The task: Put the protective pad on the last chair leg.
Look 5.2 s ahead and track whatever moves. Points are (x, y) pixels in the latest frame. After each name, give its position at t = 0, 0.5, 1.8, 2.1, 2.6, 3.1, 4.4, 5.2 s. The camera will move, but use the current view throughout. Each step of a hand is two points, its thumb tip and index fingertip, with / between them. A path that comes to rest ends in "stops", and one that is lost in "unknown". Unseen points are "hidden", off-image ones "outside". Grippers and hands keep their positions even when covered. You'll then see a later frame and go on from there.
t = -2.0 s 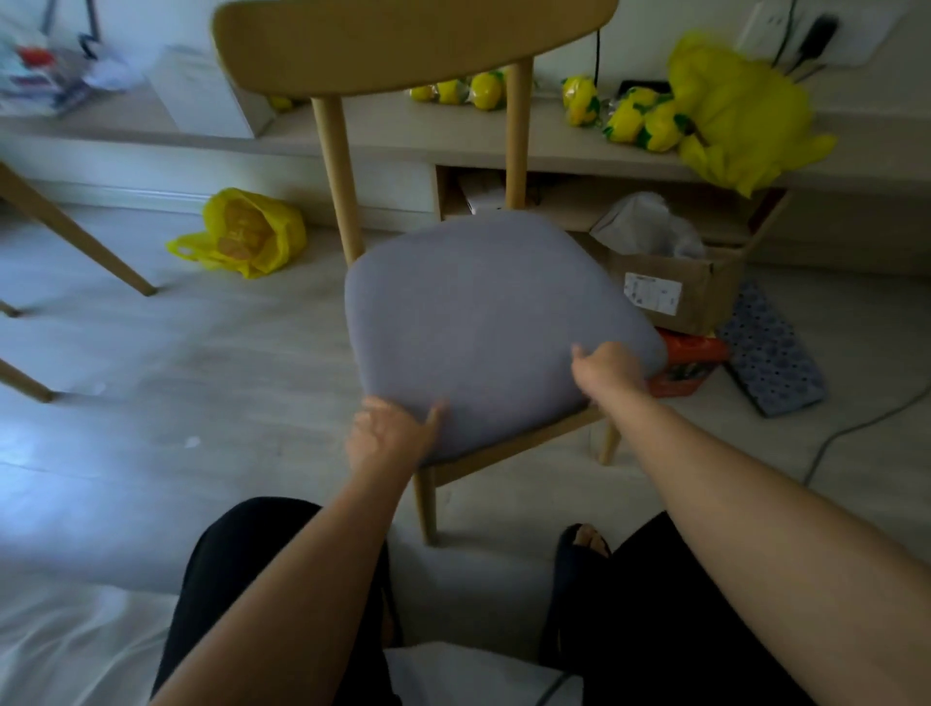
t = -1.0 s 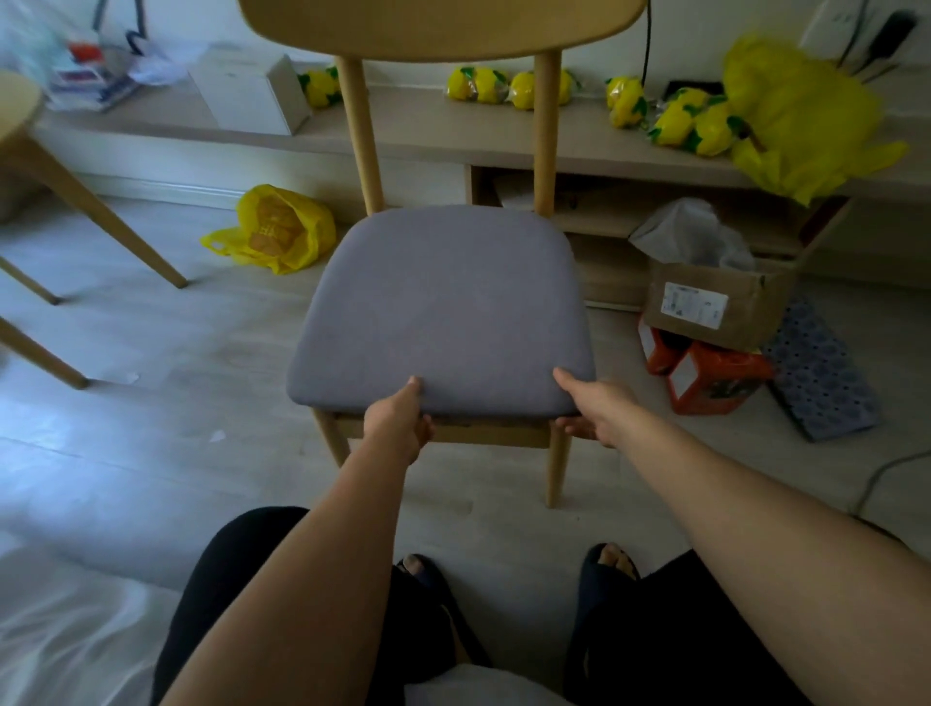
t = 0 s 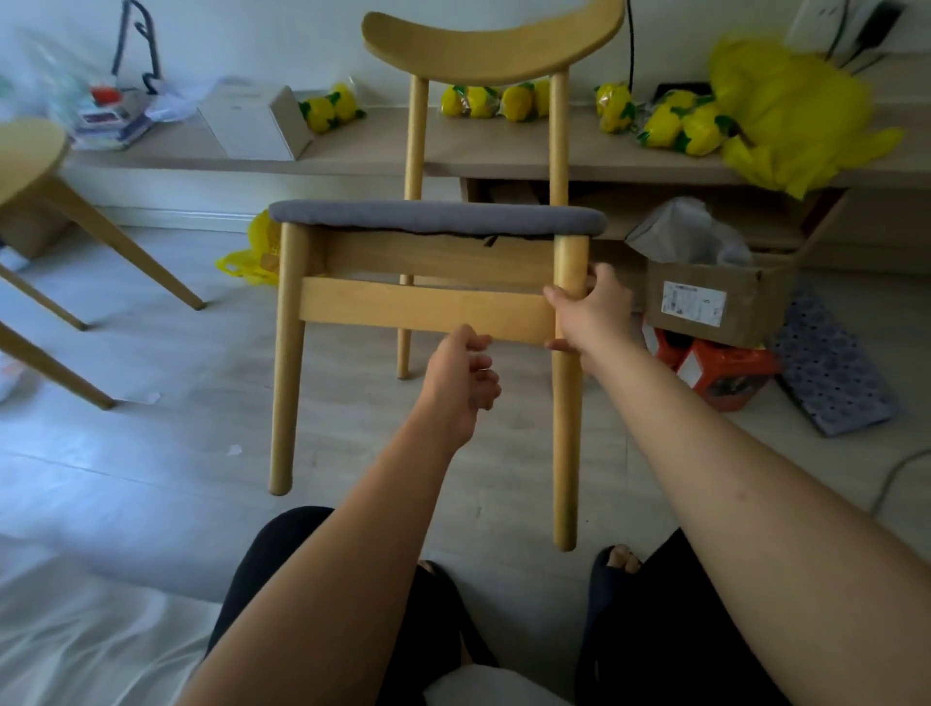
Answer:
small brown protective pad: hidden hidden (559, 294) (537, 334) (529, 289) (511, 280) (537, 404) (528, 318)
left hand: (482, 353)/(493, 347) (534, 336)/(527, 318) (536, 301)/(551, 317) (528, 330)/(517, 344) (511, 295)/(507, 300) (492, 293)/(487, 301) (524, 419)/(521, 401) (520, 302)/(508, 309)
right hand: (550, 284)/(589, 261) (566, 293)/(593, 276) (572, 288)/(549, 291) (538, 337)/(542, 338) (540, 288)/(556, 301) (516, 278)/(536, 285) (537, 427)/(540, 396) (532, 334)/(540, 310)

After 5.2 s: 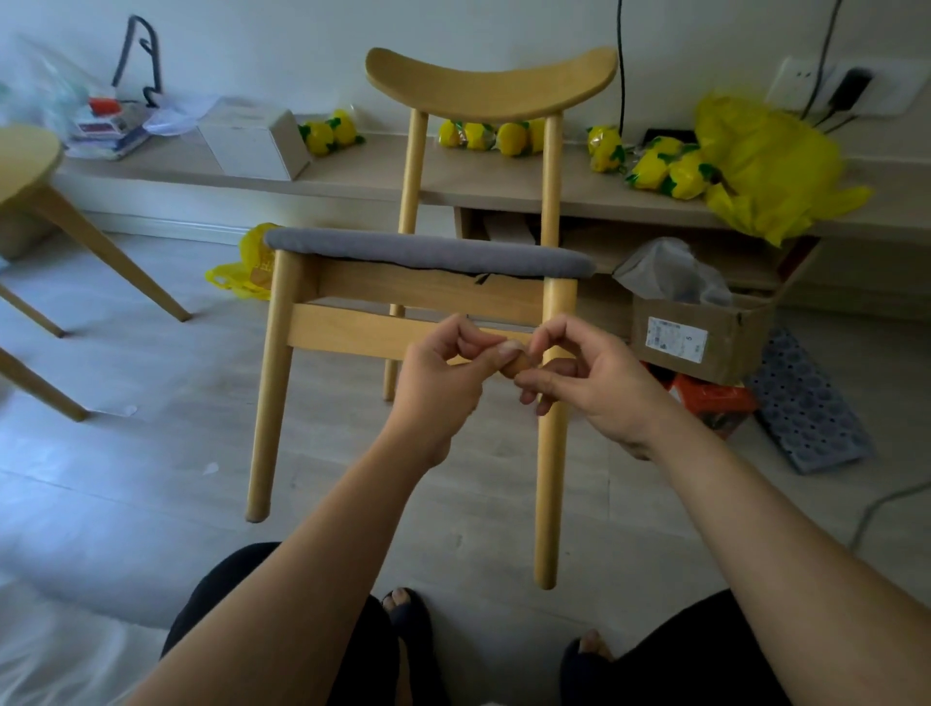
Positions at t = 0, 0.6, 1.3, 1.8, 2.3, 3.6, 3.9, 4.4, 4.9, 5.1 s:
small brown protective pad: (515, 362) (522, 335) (511, 327) (533, 329) (519, 369) (548, 563) (543, 567) (535, 595) (545, 595) (548, 595)
left hand: (507, 346)/(495, 352) (507, 334)/(496, 346) (502, 328)/(502, 346) (520, 333)/(519, 352) (519, 361)/(504, 357) (533, 558)/(534, 565) (529, 567)/(544, 583) (535, 587)/(547, 613) (534, 575)/(543, 614) (538, 592)/(552, 622)
right hand: (518, 378)/(527, 354) (516, 351)/(510, 328) (513, 336)/(514, 345) (539, 328)/(544, 345) (517, 368)/(528, 402) (536, 565)/(541, 603) (534, 567)/(530, 585) (529, 592)/(515, 602) (546, 580)/(527, 596) (551, 579)/(531, 594)

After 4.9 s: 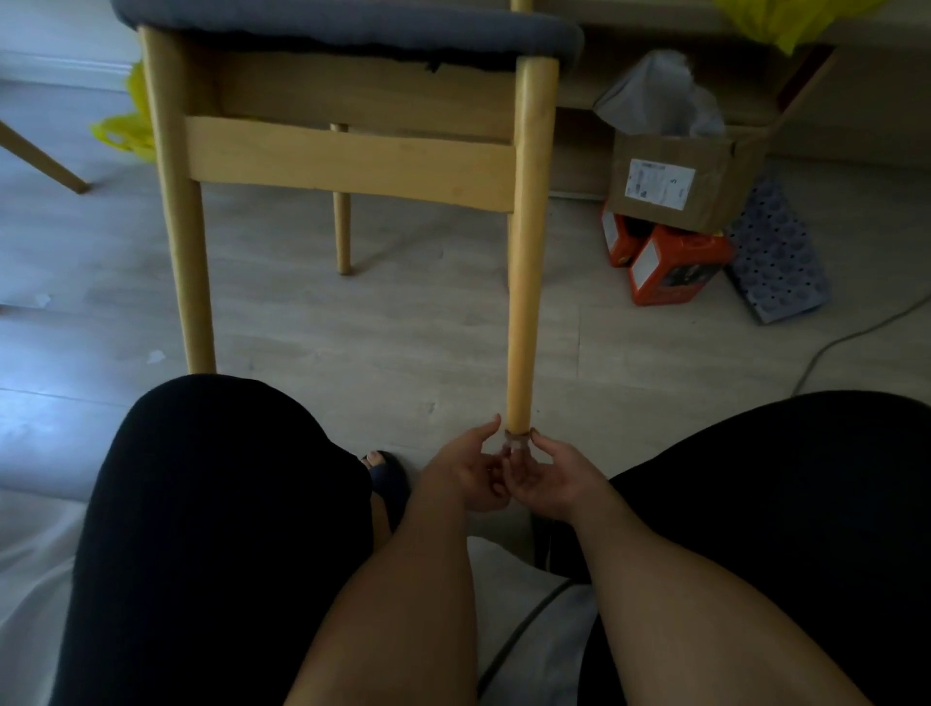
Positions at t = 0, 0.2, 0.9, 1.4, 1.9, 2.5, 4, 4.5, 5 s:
small brown protective pad: (518, 441) (519, 441) (513, 444) (512, 441) (514, 433) (515, 436) (524, 508) stops
left hand: (507, 424)/(517, 457) (511, 439)/(526, 462) (513, 435)/(520, 446) (506, 431)/(507, 440) (492, 420)/(497, 426) (509, 418)/(488, 413) (489, 399)/(490, 409) (481, 324)/(478, 299) (462, 212)/(462, 188)
right hand: (520, 427)/(501, 443) (525, 426)/(504, 441) (522, 426)/(506, 433) (532, 434)/(522, 429) (531, 425)/(525, 431) (532, 423)/(522, 430) (521, 407)/(506, 426) (514, 349)/(518, 345) (500, 244)/(513, 239)

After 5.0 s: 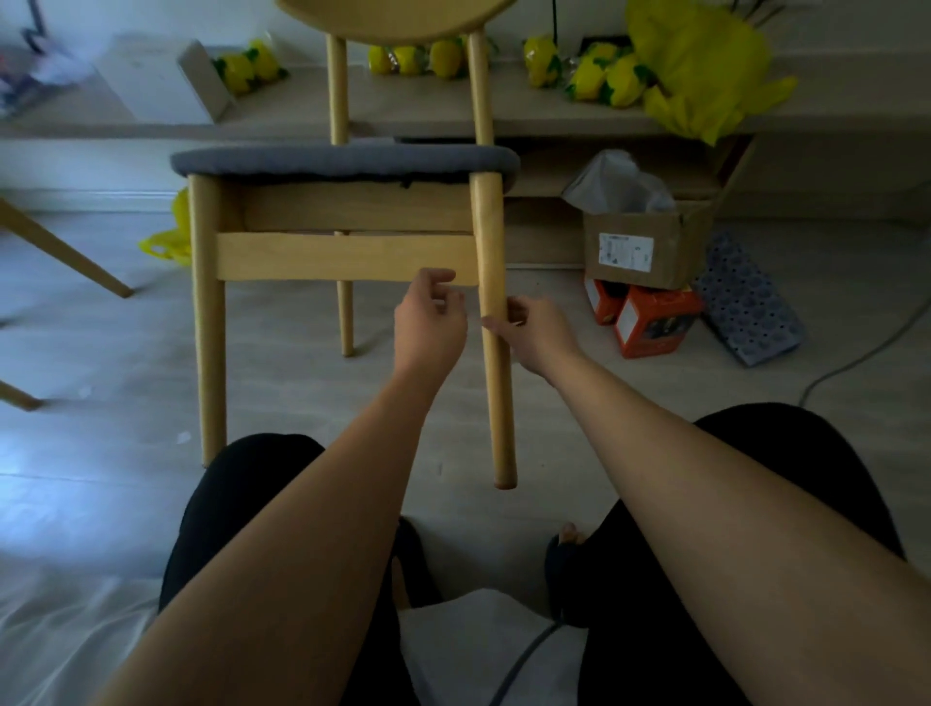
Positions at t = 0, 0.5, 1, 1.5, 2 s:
wooden chair with gray seat: (346, 164) (340, 220) (356, 321) (367, 302) (370, 280)
left hand: (449, 291)/(448, 273) (493, 285)/(456, 212) (478, 428)/(465, 335) (469, 391)/(470, 313) (459, 375)/(459, 302)
right hand: (483, 314)/(495, 308) (483, 395)/(510, 384) (475, 345)/(499, 361) (483, 325)/(501, 333) (472, 316)/(493, 327)

